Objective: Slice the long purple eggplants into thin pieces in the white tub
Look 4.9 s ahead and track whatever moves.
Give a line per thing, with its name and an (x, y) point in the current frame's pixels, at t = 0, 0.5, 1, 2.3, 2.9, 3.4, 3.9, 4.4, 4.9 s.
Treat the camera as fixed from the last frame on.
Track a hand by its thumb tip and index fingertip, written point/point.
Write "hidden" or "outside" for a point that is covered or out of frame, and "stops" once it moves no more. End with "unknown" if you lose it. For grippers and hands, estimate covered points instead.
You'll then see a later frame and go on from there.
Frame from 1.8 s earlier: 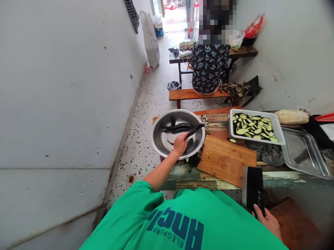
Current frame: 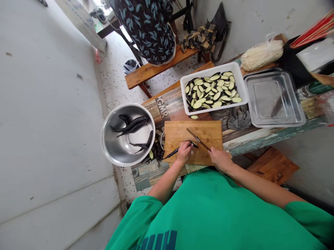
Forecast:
black cleaver: (200, 141) (198, 146) (203, 151) (200, 148) (206, 152) (194, 139) (201, 149) (199, 153) (194, 149)
long purple eggplant: (181, 148) (177, 148) (177, 150) (176, 153) (177, 152) (176, 153) (175, 152) stops
left hand: (192, 146)/(193, 147) (192, 146)/(193, 148) (189, 146)/(191, 148) (188, 148)/(190, 150) (187, 148)/(189, 150) (188, 150)/(190, 150) (186, 151)/(188, 152) stops
right hand: (208, 152)/(211, 154) (207, 156)/(210, 158) (214, 161)/(217, 163) (209, 154)/(213, 153) (218, 159)/(221, 159) (203, 148)/(207, 148) (212, 154)/(216, 154) (215, 161)/(215, 162) (201, 155)/(205, 155)

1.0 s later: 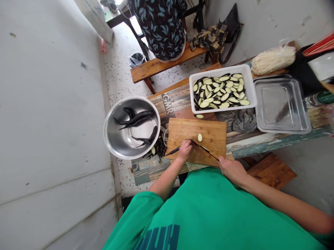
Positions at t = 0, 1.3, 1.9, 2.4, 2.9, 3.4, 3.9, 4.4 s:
black cleaver: (207, 151) (204, 147) (209, 152) (198, 138) (205, 149) (202, 153) (197, 149) (201, 151)
left hand: (193, 145)/(194, 147) (192, 147)/(193, 149) (190, 147)/(192, 149) (192, 149)/(193, 149) (189, 150)/(191, 151) stops
right hand: (217, 162)/(220, 163) (212, 154)/(216, 154) (221, 160)/(224, 160) (206, 148)/(210, 148) (215, 155)/(219, 155) (218, 162)/(218, 163) (204, 155)/(208, 155) (211, 158)/(214, 158)

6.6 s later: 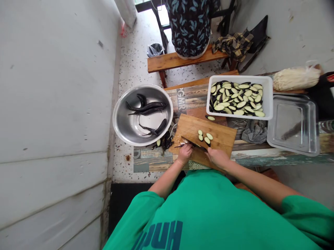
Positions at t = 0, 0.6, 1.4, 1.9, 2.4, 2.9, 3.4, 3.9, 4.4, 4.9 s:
black cleaver: (198, 145) (205, 150) (199, 148) (202, 151) (202, 150) (210, 152) (212, 152) (218, 160) (228, 165) (212, 150)
long purple eggplant: (183, 145) (182, 146) (181, 145) (181, 143) (181, 143) (170, 141) hidden hidden hidden hidden
left hand: (193, 149)/(194, 150) (188, 148)/(190, 148) (187, 149)/(189, 148) (186, 144)/(188, 143) (187, 142)/(187, 146) (171, 143)/(172, 141) (188, 146)/(189, 142) (197, 137)/(199, 134) (213, 149)/(209, 134) (212, 141)/(211, 135)
right hand: (207, 153)/(210, 153) (214, 158)/(217, 159) (208, 155)/(212, 155) (211, 159)/(214, 160) (212, 159)/(216, 160) (224, 160)/(226, 159) (228, 157)/(230, 158) (236, 170)/(235, 168) (227, 174)/(227, 183) (208, 158)/(208, 163)

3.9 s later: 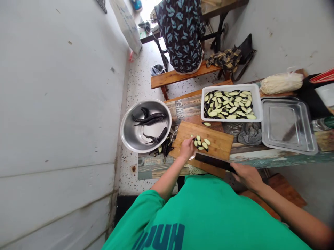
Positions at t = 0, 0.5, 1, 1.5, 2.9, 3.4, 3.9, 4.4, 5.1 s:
black cleaver: (215, 162) (225, 168) (208, 153) (247, 116) hidden (218, 159) (222, 160) (226, 162) (223, 160)
small thin purple eggplant: (151, 138) (151, 138) (151, 138) (151, 138) (151, 138) (155, 140) (177, 136) (198, 148) (196, 150)
bunch of eggplant slices: (201, 143) (205, 146) (203, 143) (234, 102) hidden hidden hidden hidden hidden
oval eggplant slice: hidden (214, 161) (214, 161) (214, 161) (209, 107) hidden hidden hidden hidden
left hand: (193, 142)/(196, 139) (209, 152)/(205, 139) (208, 145)/(207, 139) (234, 103)/(235, 95) (210, 110)/(212, 105) (155, 142)/(157, 137) (179, 135)/(180, 132) (204, 151)/(205, 151) (205, 154)/(205, 155)
right hand: (232, 171)/(231, 170) (225, 177)/(226, 186) (204, 161)/(206, 167) (245, 131)/(242, 138) unknown

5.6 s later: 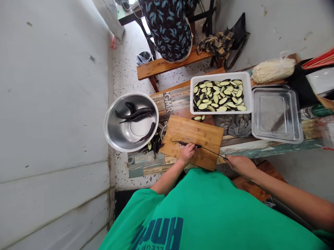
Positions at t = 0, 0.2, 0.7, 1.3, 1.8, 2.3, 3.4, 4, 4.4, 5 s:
black cleaver: (215, 153) (203, 146) (210, 151) (207, 152) (200, 147) (203, 150) (200, 150) (198, 148) (196, 149) (194, 148)
small thin purple eggplant: (188, 144) (186, 144) (185, 144) (183, 143) (182, 144) (180, 143) (177, 143) (177, 143) stops
left hand: (196, 149)/(197, 151) (196, 149)/(197, 151) (195, 150)/(196, 151) (193, 150)/(194, 151) (193, 149)/(194, 150) (188, 147)/(191, 146) (186, 148)/(188, 148) (180, 145)/(183, 143) stops
right hand: (224, 160)/(228, 161) (213, 153)/(217, 154) (219, 158)/(223, 160) (216, 160)/(220, 161) (209, 156)/(214, 158) (213, 159)/(217, 162) (208, 159)/(213, 162) (207, 158)/(212, 160) (205, 159)/(211, 162) (201, 157)/(205, 159)

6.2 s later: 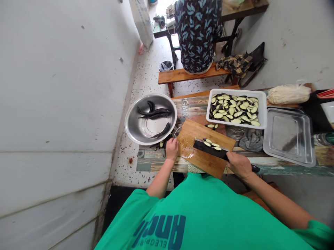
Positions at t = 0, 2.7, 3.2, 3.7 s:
black cleaver: (214, 151) hidden hidden (218, 167)
left hand: (178, 141)/(178, 138) (190, 109)/(190, 101) (160, 117)/(161, 112) (160, 111)/(160, 108)

